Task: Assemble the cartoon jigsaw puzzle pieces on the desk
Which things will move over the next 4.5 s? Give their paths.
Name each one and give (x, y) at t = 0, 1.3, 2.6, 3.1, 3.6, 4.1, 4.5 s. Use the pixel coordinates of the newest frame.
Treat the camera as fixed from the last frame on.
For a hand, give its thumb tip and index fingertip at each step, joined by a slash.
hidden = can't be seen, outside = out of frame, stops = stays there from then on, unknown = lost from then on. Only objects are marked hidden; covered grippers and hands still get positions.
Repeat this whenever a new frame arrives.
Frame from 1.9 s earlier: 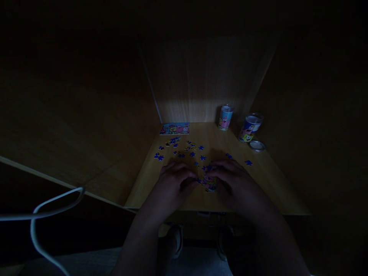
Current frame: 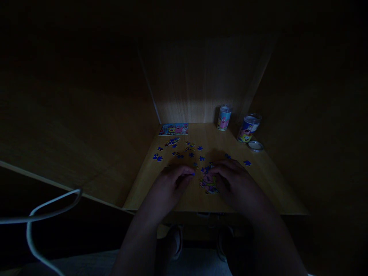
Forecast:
multicolored jigsaw piece: hidden (184, 176) (183, 175) (184, 182) (199, 190) (203, 188) (202, 187)
left hand: (191, 177)/(195, 177) (179, 170)/(184, 169) (178, 177)/(182, 177) (179, 182)/(181, 183) (194, 196)/(195, 196) (198, 194)/(199, 194) (198, 193)/(199, 194)

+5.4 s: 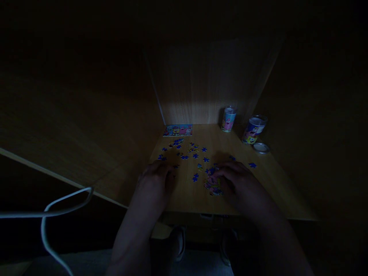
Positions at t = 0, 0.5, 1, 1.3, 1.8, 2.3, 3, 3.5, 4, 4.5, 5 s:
dark red jigsaw piece: hidden hidden hidden hidden hidden hidden hidden (188, 172) (193, 184) (199, 191) (207, 191)
left hand: (171, 174)/(174, 175) (180, 174)/(183, 172) (185, 181)/(187, 183) (179, 171)/(180, 167) (183, 163)/(176, 149) (187, 164)/(177, 149) (177, 175)/(182, 168) (178, 175)/(186, 170) (191, 187)/(193, 187) (194, 194)/(196, 192) (203, 195)/(206, 192)

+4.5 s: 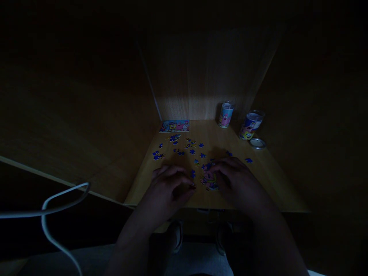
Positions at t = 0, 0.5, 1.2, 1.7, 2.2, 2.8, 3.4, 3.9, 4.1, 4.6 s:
blue jigsaw piece: (193, 174) (193, 174) (193, 174) (193, 174) (193, 174) (193, 174) (193, 174) (179, 164) stops
dark red jigsaw piece: (195, 187) (203, 186) stops
left hand: (191, 190)/(193, 187) (199, 191)/(202, 188) (199, 190)/(207, 190) (181, 178)/(190, 175) (164, 171)/(170, 167) (155, 172)/(163, 167) (175, 179)/(186, 174) (173, 174)/(177, 170) (172, 176)/(176, 180) (182, 177)/(190, 173)

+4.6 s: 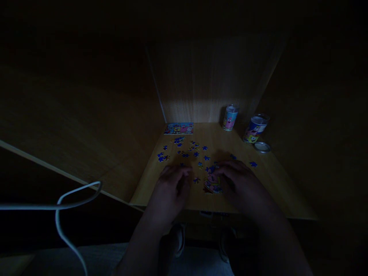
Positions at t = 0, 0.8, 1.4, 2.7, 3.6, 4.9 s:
left hand: (187, 179)/(195, 176) (193, 182)/(198, 183) (191, 179)/(195, 179) (184, 174)/(182, 170) (188, 180)/(201, 179) (198, 184)/(202, 183)

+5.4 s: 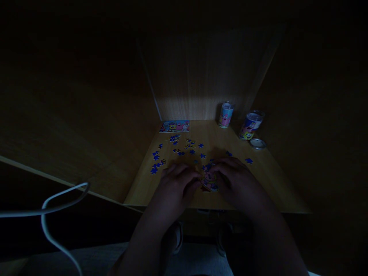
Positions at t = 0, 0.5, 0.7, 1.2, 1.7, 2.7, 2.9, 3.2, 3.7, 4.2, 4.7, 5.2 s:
pink and blue jigsaw piece: hidden hidden hidden hidden hidden (183, 176) (184, 177) (188, 183) (188, 185) (189, 184) (177, 171) hidden
left hand: (197, 183)/(201, 182) (192, 181)/(203, 183) (188, 183)/(202, 184) (176, 180)/(190, 175) (143, 193)/(153, 181) (174, 174)/(179, 173) (181, 178)/(181, 178) (181, 181)/(188, 182) (180, 182)/(185, 185) (186, 187)/(188, 187) (173, 173)/(176, 170) (177, 166)/(170, 152)

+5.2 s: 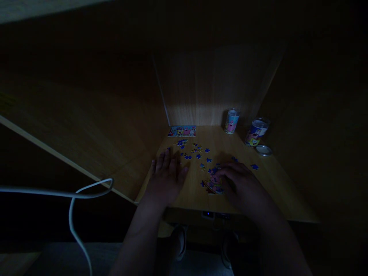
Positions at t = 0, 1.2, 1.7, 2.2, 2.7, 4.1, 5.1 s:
blue jigsaw piece: hidden (193, 169) (191, 180) (194, 184) (202, 188) (205, 189) (201, 188)
left hand: (184, 168)/(178, 155) (190, 175)/(191, 171) (185, 178)/(191, 177) (190, 187)/(193, 185) (197, 193)/(199, 190) (189, 186)/(204, 186) (190, 185)/(201, 191)
right hand: (222, 178)/(216, 178) (222, 177)/(216, 178) (222, 177)/(216, 179) (222, 177)/(216, 178) (223, 177)/(216, 177) (224, 177)/(215, 177) (235, 175)/(222, 176)

